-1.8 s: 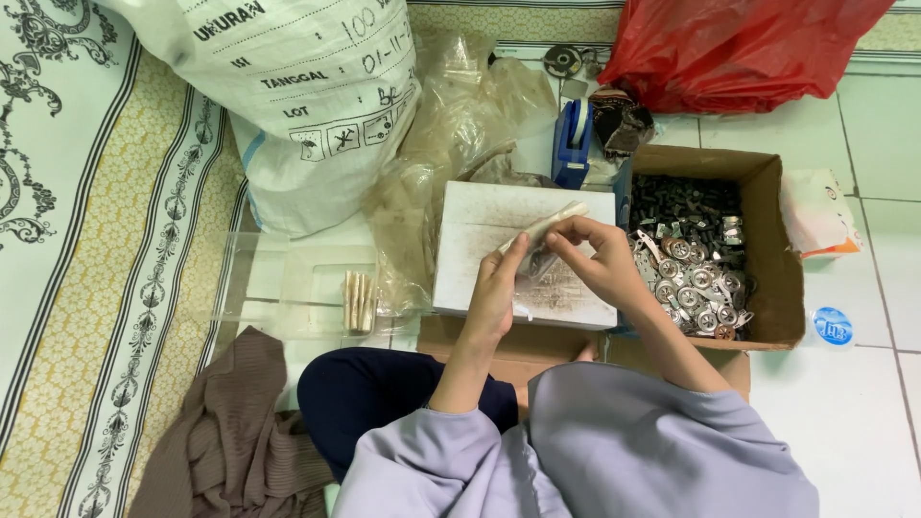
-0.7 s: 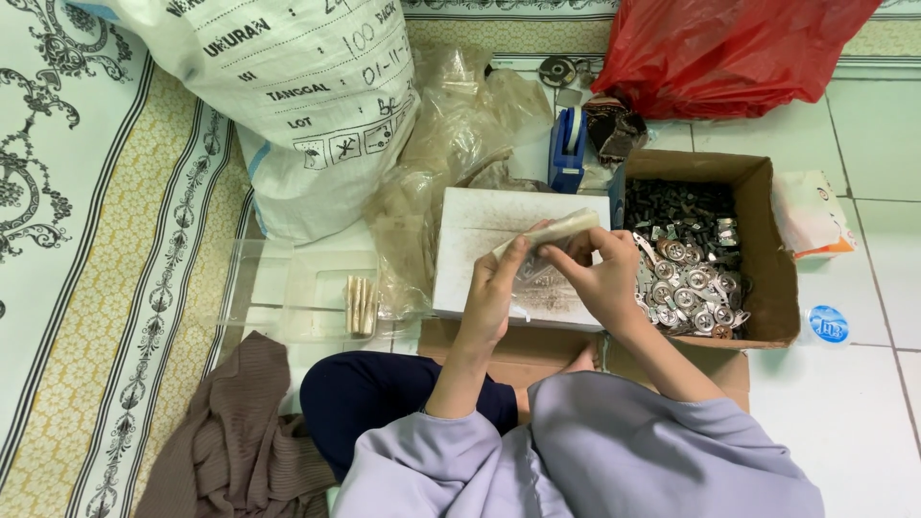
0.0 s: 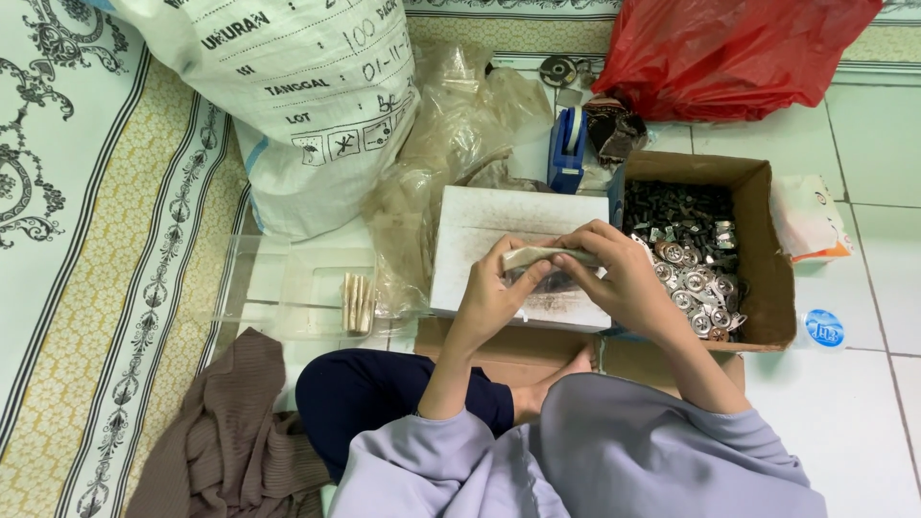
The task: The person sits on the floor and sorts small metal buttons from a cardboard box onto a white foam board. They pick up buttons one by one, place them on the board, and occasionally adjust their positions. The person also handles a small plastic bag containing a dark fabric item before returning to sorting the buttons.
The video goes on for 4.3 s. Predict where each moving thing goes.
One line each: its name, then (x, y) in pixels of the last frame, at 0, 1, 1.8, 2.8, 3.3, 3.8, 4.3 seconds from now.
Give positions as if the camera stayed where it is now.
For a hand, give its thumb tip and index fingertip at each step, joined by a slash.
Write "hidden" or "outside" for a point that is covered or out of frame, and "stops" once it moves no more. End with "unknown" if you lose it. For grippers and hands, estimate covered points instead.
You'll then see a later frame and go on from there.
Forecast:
small cream bundle in clear plastic wrap: (547, 258) (328, 285) (333, 300) (338, 301) hidden hidden hidden
left hand: (561, 264)/(541, 269) (327, 292)/(322, 280) (331, 313)/(328, 317) (323, 296)/(322, 296) (317, 295)/(308, 286) (314, 287)/(304, 271) (490, 169)/(486, 146)
right hand: (557, 256)/(554, 247) (339, 269)/(335, 267) (336, 287)/(324, 284) (346, 299)/(328, 283) (339, 306)/(320, 285) (339, 291)/(321, 260) (529, 198)/(513, 153)

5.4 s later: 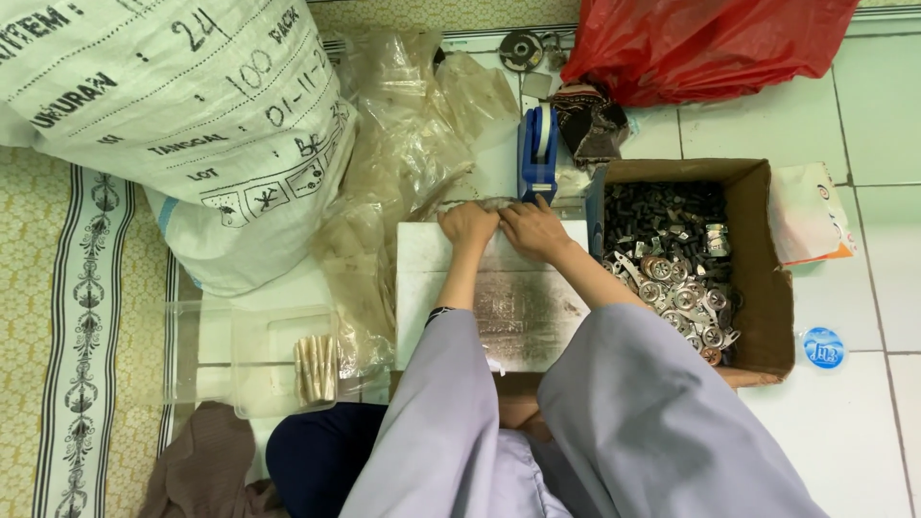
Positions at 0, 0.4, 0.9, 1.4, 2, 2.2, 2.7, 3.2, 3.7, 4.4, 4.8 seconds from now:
stained grey-purple cloth: (497, 206) (481, 195) (500, 249) (539, 285) (542, 310) (548, 311) (534, 295) (527, 291) (549, 304) (560, 329) (551, 304)
left hand: (499, 209)/(481, 221) (468, 215)/(465, 211) (467, 283)/(461, 276) (512, 374)/(514, 359) (532, 379)/(541, 372) (547, 376)/(538, 368) (518, 350)/(520, 339) (532, 374)/(524, 361) (550, 381)/(552, 369) (547, 384)/(548, 372) (543, 386)/(525, 347)
right hand: (497, 223)/(499, 212) (496, 214)/(496, 207) (530, 274)/(519, 268) (593, 347)/(572, 331) (583, 377)/(584, 369) (584, 376)/(595, 372) (619, 352)/(587, 357) (591, 358)/(554, 329) (560, 365)/(548, 345) (565, 368)/(557, 350) (588, 352)/(565, 330)

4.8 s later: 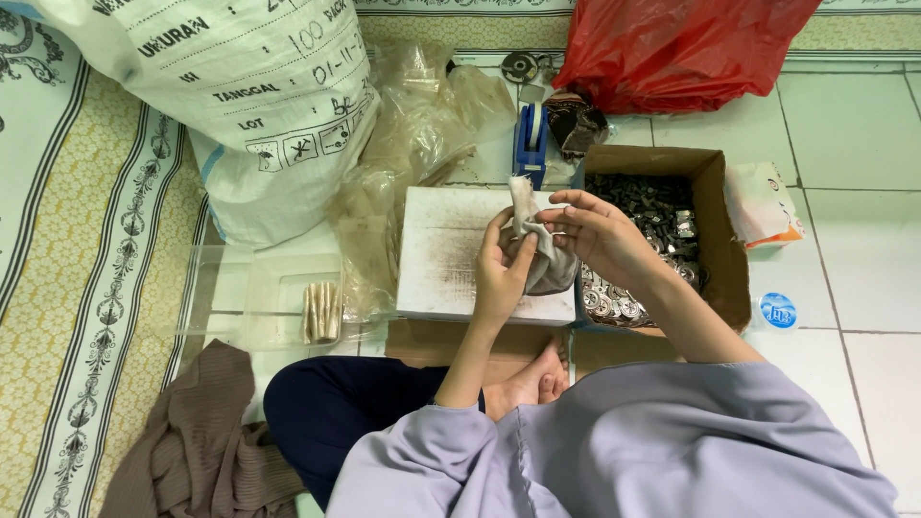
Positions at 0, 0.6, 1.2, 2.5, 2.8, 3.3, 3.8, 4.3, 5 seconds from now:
stained grey-purple cloth: (543, 248) (526, 267) (507, 261) (521, 257) (551, 250) (543, 273) (516, 249) (531, 290) (489, 233)
left hand: (531, 236)/(518, 210) (501, 222)/(498, 243) (496, 225)/(493, 237) (481, 240)/(466, 242) (550, 263)/(540, 236) (531, 252)/(523, 253) (517, 241)/(507, 231) (519, 243)/(511, 236) (470, 229)/(470, 224)
right hand: (567, 209)/(549, 197) (535, 248)/(519, 194) (522, 243)/(520, 230) (549, 239)/(552, 233) (545, 257)/(537, 243) (543, 248)/(549, 246) (520, 259)/(517, 227) (528, 250)/(524, 236) (581, 182)/(540, 191)

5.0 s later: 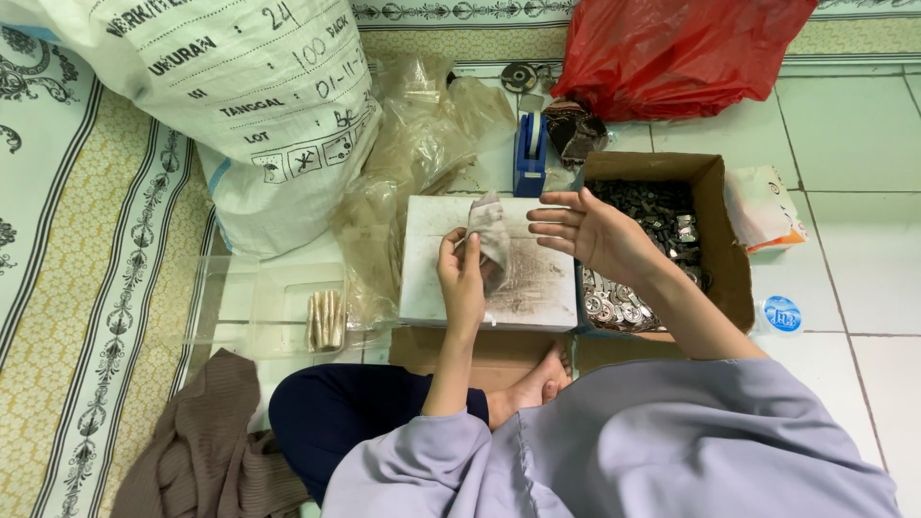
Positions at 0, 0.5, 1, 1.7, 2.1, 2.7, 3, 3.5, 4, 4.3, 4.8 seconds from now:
stained grey-purple cloth: (491, 240) (525, 257) (523, 291) (519, 264) (536, 297) (504, 287) (515, 269) (531, 279) (531, 304) (521, 290) (526, 248)
left hand: (473, 237)/(472, 232) (524, 251)/(511, 240) (507, 250)/(515, 250) (498, 248)/(503, 245) (536, 257)/(527, 246) (474, 235)/(479, 230) (511, 254)/(509, 246) (534, 259)/(537, 237) (510, 239)/(530, 250) (481, 232)/(501, 233) (533, 257)/(523, 233)
right hand: (581, 190)/(541, 199) (582, 198)/(529, 217) (566, 212)/(516, 225) (608, 192)/(544, 202) (598, 203)/(536, 216) (582, 214)/(524, 240) (596, 198)/(538, 225) (594, 206)/(537, 232) (587, 219)/(537, 246) (604, 209)/(551, 232) (533, 278)/(531, 255)

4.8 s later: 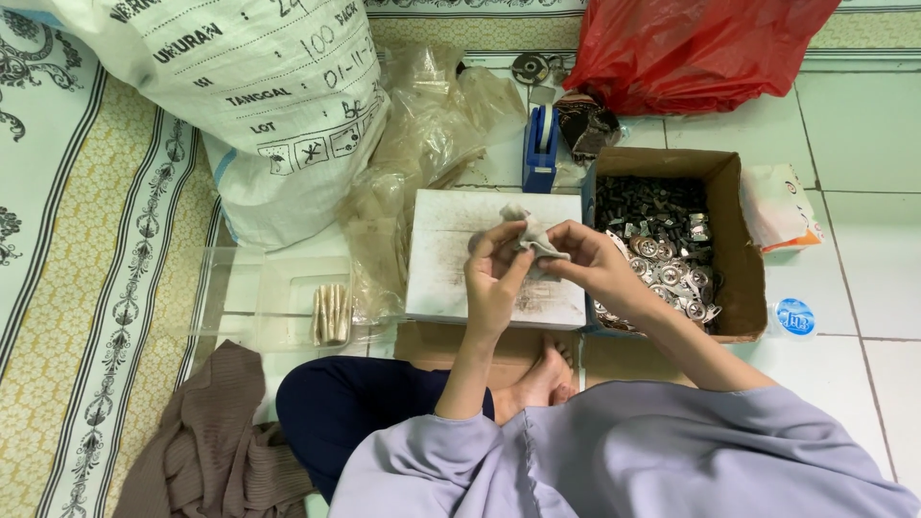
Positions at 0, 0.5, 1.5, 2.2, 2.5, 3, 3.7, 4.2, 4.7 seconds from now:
stained grey-purple cloth: (528, 242) (543, 270) (545, 268) (546, 265) (552, 240) (529, 258) (544, 266) (560, 261) (558, 276)
left hand: (536, 251)/(526, 226) (502, 240)/(498, 241) (500, 238)/(492, 231) (485, 238)/(493, 242) (437, 233)/(468, 213) (509, 250)/(525, 216) (540, 249)/(530, 243) (463, 244)/(506, 217) (528, 250)/(529, 249)
right hand: (535, 272)/(533, 248) (543, 254)/(544, 246) (558, 245)/(563, 241) (563, 217)/(571, 241) (601, 198)/(589, 209) (550, 244)/(534, 223) (544, 243)/(547, 237) (573, 214)/(575, 204) (553, 231)/(557, 225)

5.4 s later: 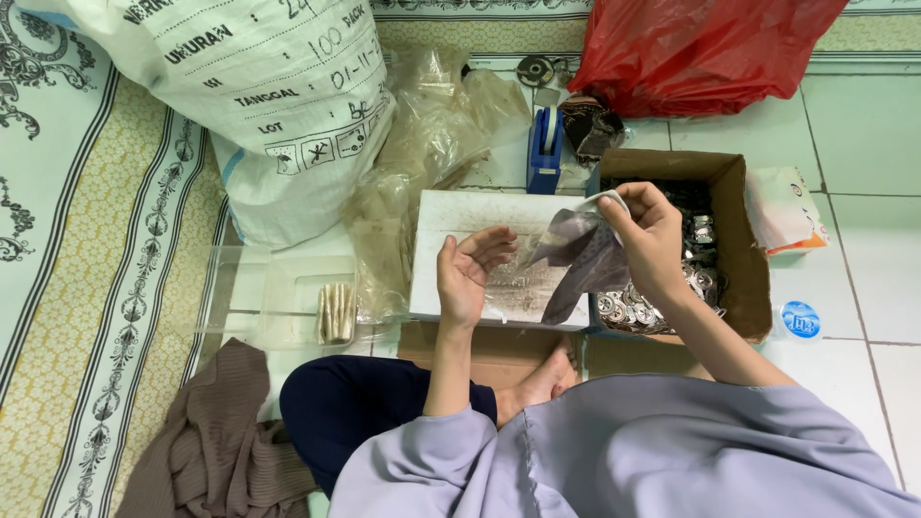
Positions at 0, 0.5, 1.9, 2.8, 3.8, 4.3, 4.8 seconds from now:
stained grey-purple cloth: (581, 255) (557, 278) (545, 279) (550, 283) (534, 279) (545, 272) (548, 263)
left hand: (448, 235)/(505, 225) (547, 262)/(547, 260) (514, 256)/(518, 247) (506, 269)/(507, 266) (510, 257)/(512, 262) (507, 252)/(493, 269) (510, 255)/(502, 248)
right hand: (600, 200)/(607, 195) (554, 234)/(561, 227) (573, 239)/(553, 225) (577, 261)/(567, 268) (551, 276)/(545, 266) (557, 256)/(560, 247) (561, 264)/(573, 266)

